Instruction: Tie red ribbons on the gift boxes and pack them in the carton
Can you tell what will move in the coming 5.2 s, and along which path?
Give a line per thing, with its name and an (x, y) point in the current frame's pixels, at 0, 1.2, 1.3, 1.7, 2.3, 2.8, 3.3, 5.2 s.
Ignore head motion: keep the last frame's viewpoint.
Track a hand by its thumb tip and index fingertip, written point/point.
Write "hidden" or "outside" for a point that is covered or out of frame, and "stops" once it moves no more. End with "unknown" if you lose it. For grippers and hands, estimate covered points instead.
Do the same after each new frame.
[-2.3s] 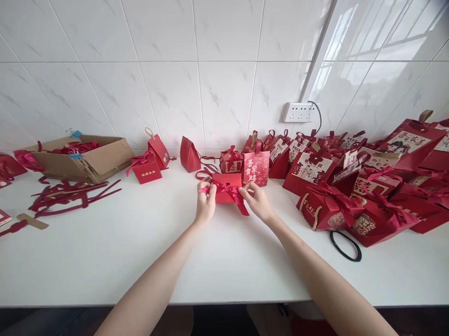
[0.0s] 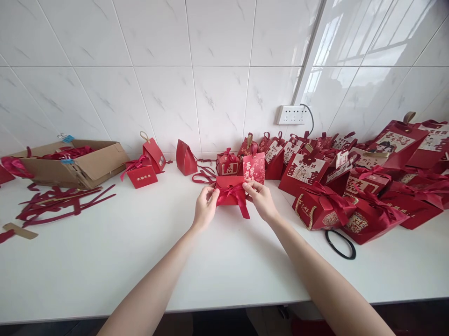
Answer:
red gift box with gold emblem: (230, 190) (233, 197) (229, 200) (225, 201) (221, 200) (222, 199) (226, 200) (217, 225)
red satin ribbon: (231, 191) (230, 186) (228, 185) (224, 185) (222, 185) (221, 185) (226, 185) (215, 210)
left hand: (219, 189)/(217, 194) (212, 185)/(208, 192) (210, 184)/(206, 191) (206, 184)/(202, 189) (183, 180)/(179, 188) (171, 180)/(167, 185) (211, 188)/(212, 188) (202, 224)/(182, 226)
right hand: (244, 182)/(244, 191) (244, 187)/(254, 194) (247, 184)/(255, 190) (253, 187)/(261, 191) (266, 189)/(270, 192) (264, 183)/(266, 189) (244, 184)/(240, 183) (232, 212)/(238, 219)

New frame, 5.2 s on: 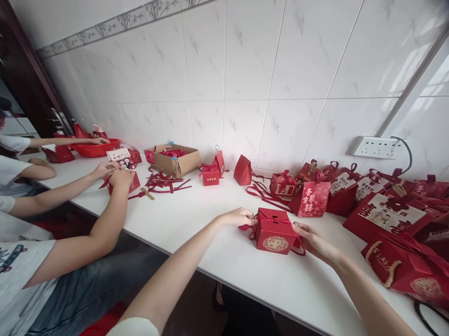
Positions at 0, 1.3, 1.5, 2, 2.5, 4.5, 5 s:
red gift box with gold emblem: (275, 232) (272, 231) (276, 231) (298, 240) (297, 239) (314, 256) (315, 256)
red satin ribbon: (274, 219) (273, 218) (277, 217) (298, 226) (297, 225) (314, 240) (315, 240)
left hand: (263, 226)/(246, 222) (260, 216)/(253, 223) (266, 217)/(260, 223) (287, 225)/(286, 230) unknown
right hand: (292, 226)/(294, 236) (291, 223)/(293, 233) (296, 225)/(297, 234) (322, 233)/(323, 243) (321, 233)/(318, 242) (346, 252)/(340, 260) (348, 253)/(341, 261)

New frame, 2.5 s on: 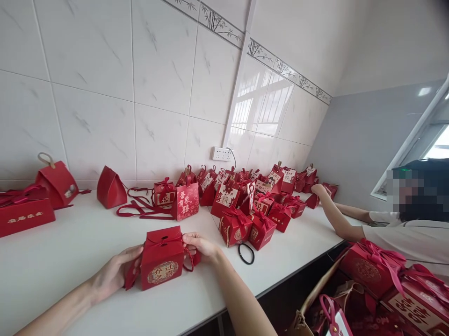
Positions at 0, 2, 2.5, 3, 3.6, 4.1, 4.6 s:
red gift box with gold emblem: (162, 259) (175, 268) stops
red satin ribbon: (163, 242) (176, 250) stops
right hand: (182, 238)/(184, 247) (197, 247)/(199, 254) (197, 247)/(198, 255) (198, 247)/(202, 256) stops

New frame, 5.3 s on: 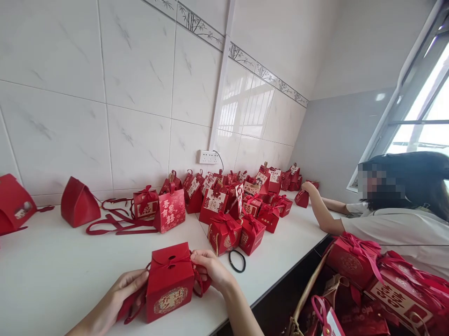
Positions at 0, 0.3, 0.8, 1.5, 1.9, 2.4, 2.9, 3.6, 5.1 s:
right hand: (190, 259)/(200, 266) (192, 259)/(201, 266) (191, 258)/(198, 268) (191, 259)/(200, 267) (191, 258)/(201, 268) (191, 258)/(201, 268) (191, 260)/(201, 268) (191, 258)/(200, 268) (267, 226)/(254, 220)

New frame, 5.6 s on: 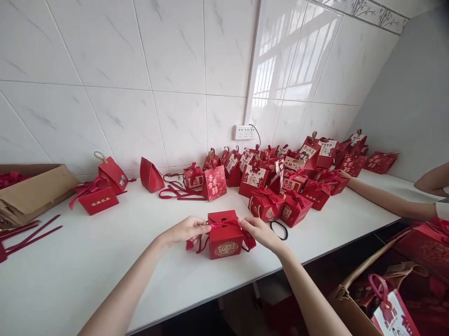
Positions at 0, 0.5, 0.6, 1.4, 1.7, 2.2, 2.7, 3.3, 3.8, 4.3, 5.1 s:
red gift box with gold emblem: (225, 236) (227, 238) (226, 238) (227, 239) (226, 239) (226, 239) (228, 244) (228, 252) (238, 258) stops
red satin ribbon: (224, 223) (226, 225) (226, 225) (226, 226) (226, 226) (226, 226) (228, 231) (229, 238) (234, 240) stops
left hand: (214, 226)/(208, 236) (212, 226)/(203, 237) (212, 227)/(204, 238) (212, 228)/(205, 238) (212, 228)/(205, 239) (213, 228)/(205, 238) (214, 233)/(203, 245) (214, 239)/(200, 251) (224, 244)/(213, 257) (223, 249)/(223, 241) (229, 247)/(220, 246)
right hand: (237, 218)/(246, 231) (242, 223)/(247, 234) (242, 223)/(245, 234) (241, 224)/(250, 235) (242, 224)/(250, 235) (242, 224)/(250, 235) (246, 224)/(252, 237) (250, 234)/(258, 249) (242, 233)/(238, 244) (262, 219)/(246, 235) (250, 245)/(258, 247)

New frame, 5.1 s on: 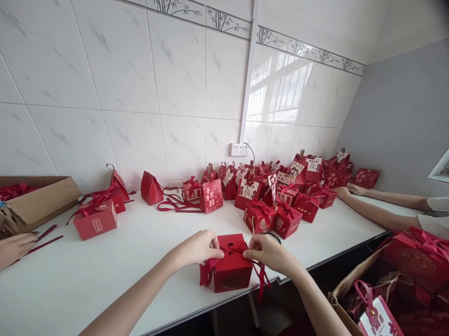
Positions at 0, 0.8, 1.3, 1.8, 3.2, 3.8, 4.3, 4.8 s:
red satin ribbon: (232, 249) (233, 255) (234, 257) (228, 250) (226, 246) (228, 245) (231, 244) (228, 238)
left hand: (224, 255)/(216, 255) (229, 256)/(211, 262) (224, 256)/(209, 264) (227, 247)/(215, 261) (218, 249)/(214, 254) (226, 244)/(223, 252) (229, 238)/(228, 246) (232, 230)/(231, 234)
right hand: (244, 253)/(252, 256) (243, 252)/(254, 254) (247, 253)/(260, 258) (229, 241)/(227, 251) (232, 242)/(223, 242) (231, 240)/(230, 235) (230, 241)/(225, 245) (230, 240)/(226, 246)

